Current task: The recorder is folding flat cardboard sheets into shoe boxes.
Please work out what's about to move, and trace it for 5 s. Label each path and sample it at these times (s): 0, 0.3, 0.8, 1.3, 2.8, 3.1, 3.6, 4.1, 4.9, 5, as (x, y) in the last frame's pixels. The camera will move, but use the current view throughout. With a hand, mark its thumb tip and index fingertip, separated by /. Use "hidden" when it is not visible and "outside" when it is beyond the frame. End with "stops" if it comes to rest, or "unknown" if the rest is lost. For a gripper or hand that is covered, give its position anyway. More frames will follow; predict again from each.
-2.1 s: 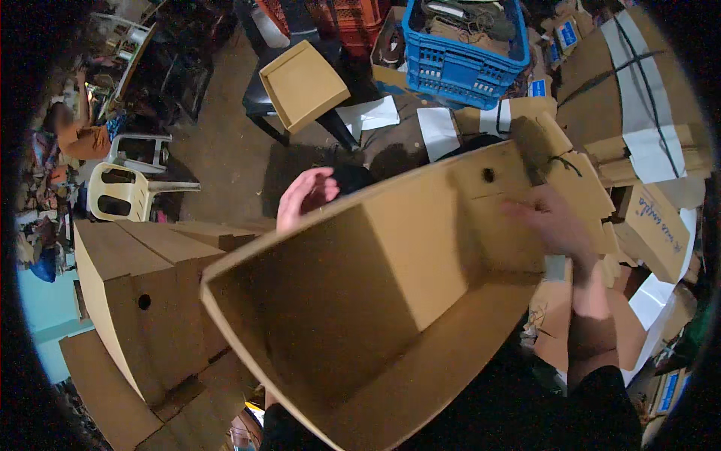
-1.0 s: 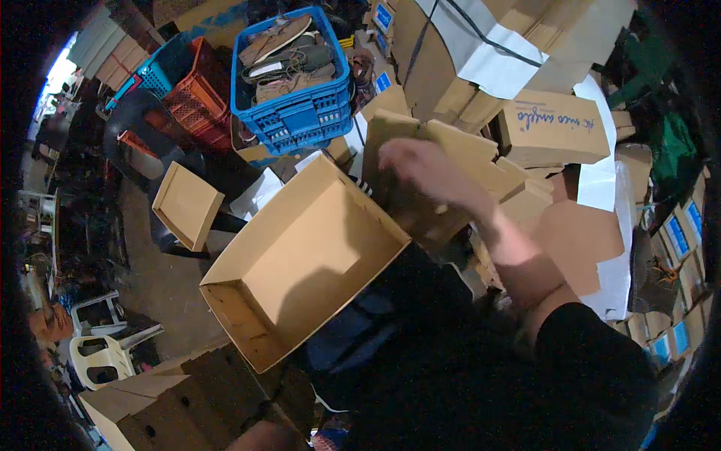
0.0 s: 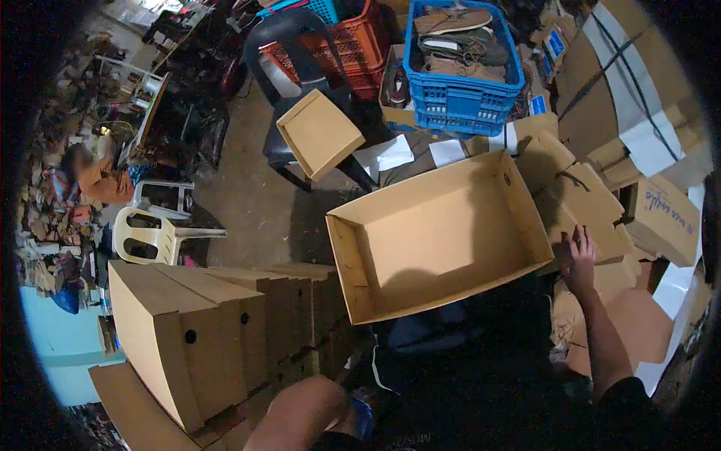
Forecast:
brown cardboard shoe box base with finger hole: (437, 237) (437, 237) (437, 242) (436, 240) (415, 241) (432, 295) (432, 249) stops
folded brown cardboard shoe box lid: (320, 134) (320, 134) (320, 133) (325, 132) (413, 227) (419, 228) (429, 231) (432, 232) (428, 238) (428, 239)
left hand: (220, 298)/(234, 259) (223, 269)/(241, 226) (331, 179)/(318, 170) (325, 173)/(323, 165) (299, 269)/(317, 262) (324, 281)/(334, 281) (344, 303)/(327, 275) (376, 332)/(338, 268) (333, 296)/(314, 267) (342, 291)/(322, 258)
right hand: (565, 257)/(568, 232) (553, 229)/(561, 204) (519, 283)/(525, 244) (512, 271)/(516, 234) (544, 244)/(525, 180) (534, 222)/(530, 180) (545, 204)/(534, 171) (546, 207)/(530, 183) (537, 222)/(528, 191) (538, 228)/(535, 171)

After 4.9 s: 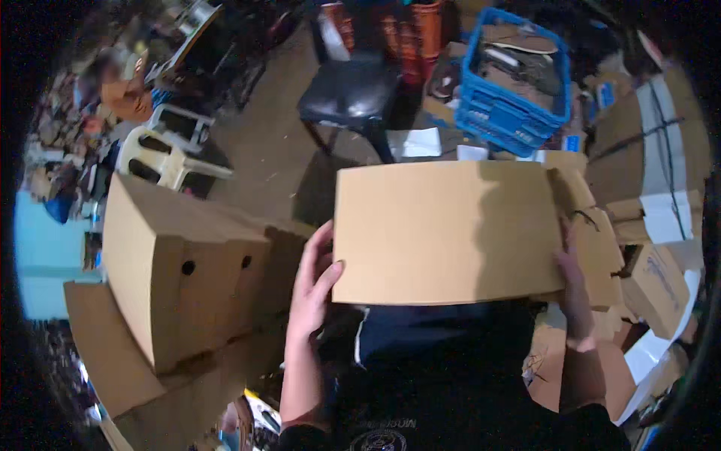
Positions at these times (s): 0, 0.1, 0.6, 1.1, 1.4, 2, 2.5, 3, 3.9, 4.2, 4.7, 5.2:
brown cardboard shoe box base with finger hole: (446, 242) (449, 243) (440, 248) (436, 238) (457, 238) (475, 190) (424, 239) (447, 251) (488, 247) (475, 252) (442, 163) (403, 174)
folded brown cardboard shoe box lid: (446, 233) (447, 234) (441, 241) (436, 231) (451, 235) (482, 185) (424, 240) (448, 258) (485, 258) (475, 262) (439, 230) (421, 243)
left hand: (339, 265)/(326, 231) (351, 262)/(336, 224) (356, 272)/(341, 228) (356, 253)/(357, 238) (359, 241)/(374, 229) (427, 283)/(404, 245) (364, 264)/(371, 224) (393, 271)/(402, 234) (423, 285)/(389, 205) (418, 288)/(386, 210) (376, 259)/(337, 151) (458, 287)/(459, 215)
right hand: (548, 250)/(545, 219) (549, 255)/(559, 204) (535, 266)/(549, 215) (527, 260)/(524, 241) (549, 262)/(544, 239) (533, 217)/(516, 206) (496, 238)/(492, 200) (522, 172)/(515, 150) (558, 172)/(538, 159) (551, 173)/(525, 147) (521, 282)/(546, 144) (459, 251)/(447, 163)

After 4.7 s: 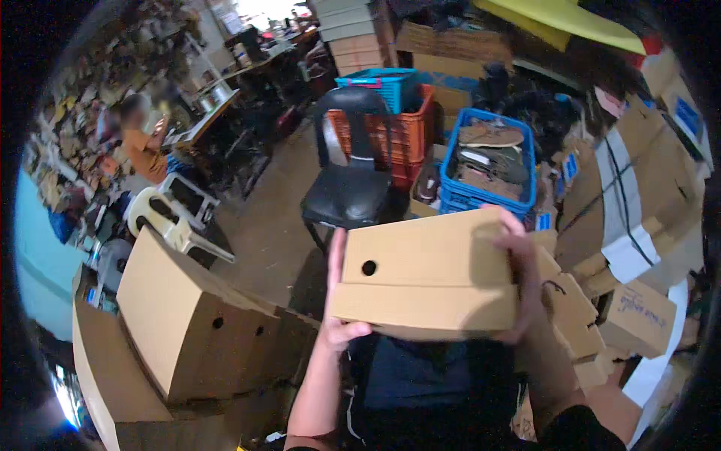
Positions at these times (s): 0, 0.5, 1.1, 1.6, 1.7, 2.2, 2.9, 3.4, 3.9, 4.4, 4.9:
brown cardboard shoe box base with finger hole: (428, 257) (395, 266) (381, 278) (386, 277) (383, 283) (398, 281) (424, 237) (178, 303) (195, 326) (168, 310) (168, 310)
folded brown cardboard shoe box lid: (426, 310) (408, 320) (391, 323) (404, 317) (401, 321) (412, 292) (452, 218) (94, 249) (119, 293) (119, 267) (119, 267)
left hand: (375, 328)/(346, 246) (439, 346)/(436, 291) (413, 335)/(396, 289) (398, 327)/(381, 291) (395, 333)/(378, 292) (344, 344)/(318, 287) (366, 329)/(358, 285) (398, 330)/(392, 318) (394, 331)/(388, 320) (380, 334)/(375, 326) (413, 329)/(411, 319)
right hand: (487, 334)/(497, 232) (437, 316)/(427, 255) (408, 347)/(391, 265) (396, 335)/(385, 267) (395, 338)/(390, 263) (475, 334)/(479, 265) (524, 273)/(508, 248) (163, 145)/(174, 189) (142, 200)/(175, 220) (365, 262)/(368, 243) (466, 323)/(470, 296)

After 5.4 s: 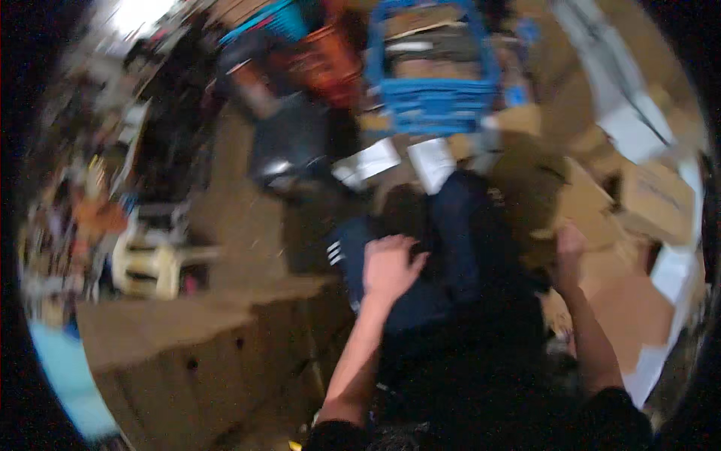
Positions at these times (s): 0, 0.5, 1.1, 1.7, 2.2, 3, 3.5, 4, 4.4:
creased cardboard lid sheet: (546, 231) (546, 231) (541, 234) (569, 120) (432, 232) (411, 230) (402, 244) stops
left hand: (423, 254)/(412, 242) (428, 254)/(415, 244) (414, 254)/(405, 243) (338, 209)/(332, 192) (427, 316)/(406, 268) (409, 292)/(405, 279) (387, 271)/(376, 258) (354, 270)/(334, 250) (351, 273)/(335, 265)
right hand: (543, 250)/(557, 226) (551, 251)/(561, 226) (555, 251)/(557, 243) (600, 173)/(598, 155) (513, 209)/(522, 187) (476, 265)/(472, 252) (478, 260)/(479, 248) (469, 297)/(465, 271) (445, 331)/(440, 312)

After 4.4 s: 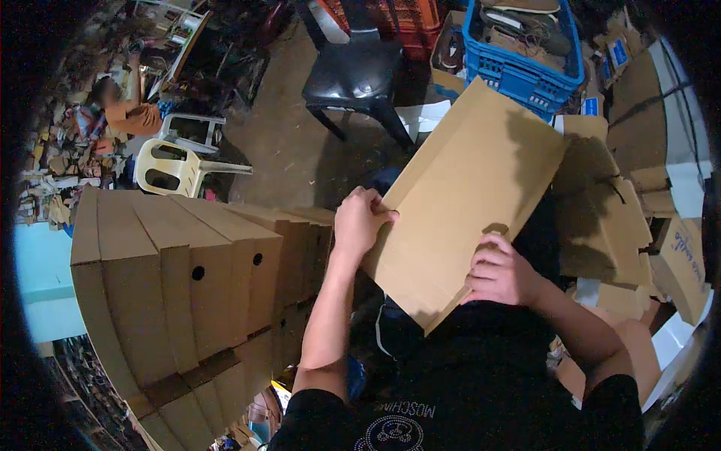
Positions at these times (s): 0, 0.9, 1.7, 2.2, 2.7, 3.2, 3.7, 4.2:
creased cardboard lid sheet: (464, 203) (451, 209) (453, 194) (453, 177) (457, 174) (462, 159) (459, 170) (458, 177)
left hand: (392, 216)/(377, 203) (375, 255)/(382, 230) (388, 237)/(386, 227) (425, 260)/(411, 223) (428, 259)/(401, 226) (478, 285)/(489, 272) (385, 231)/(395, 206) (387, 215)/(383, 212)
right hand: (469, 305)/(471, 284) (537, 243)/(522, 221) (536, 251)/(518, 241) (531, 265)/(515, 256) (521, 271)/(511, 265) (506, 262)/(506, 252) (506, 234)/(509, 228) (522, 212)/(524, 194)

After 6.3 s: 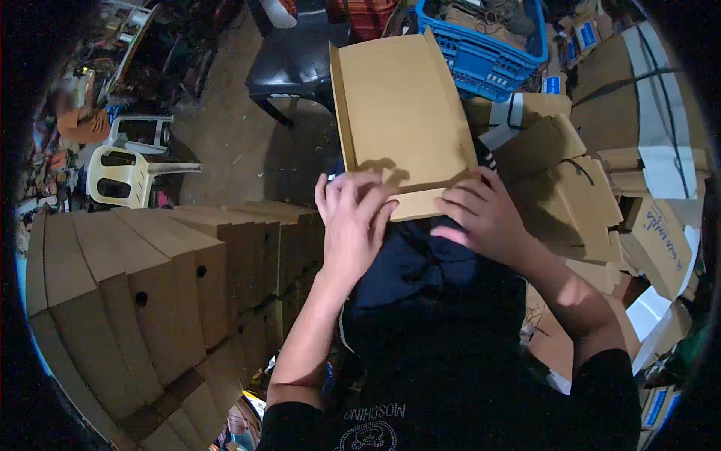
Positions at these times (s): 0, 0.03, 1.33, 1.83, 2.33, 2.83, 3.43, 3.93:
creased cardboard lid sheet: (403, 124) (404, 124) (405, 121) (402, 125) (405, 177) (408, 181) (419, 180) (421, 174)
left hand: (386, 200)/(386, 187) (389, 207)/(394, 193) (380, 211)/(379, 198) (384, 213)/(384, 201) (404, 253)/(388, 202) (426, 266)/(403, 216) (346, 220)/(360, 192) (356, 260)/(370, 239)
right hand: (452, 213)/(440, 198) (453, 216)/(440, 201) (454, 198)/(449, 186) (453, 198)/(447, 179) (479, 247)/(486, 217) (474, 226)/(472, 214) (467, 283)/(469, 241) (482, 224)/(485, 211)

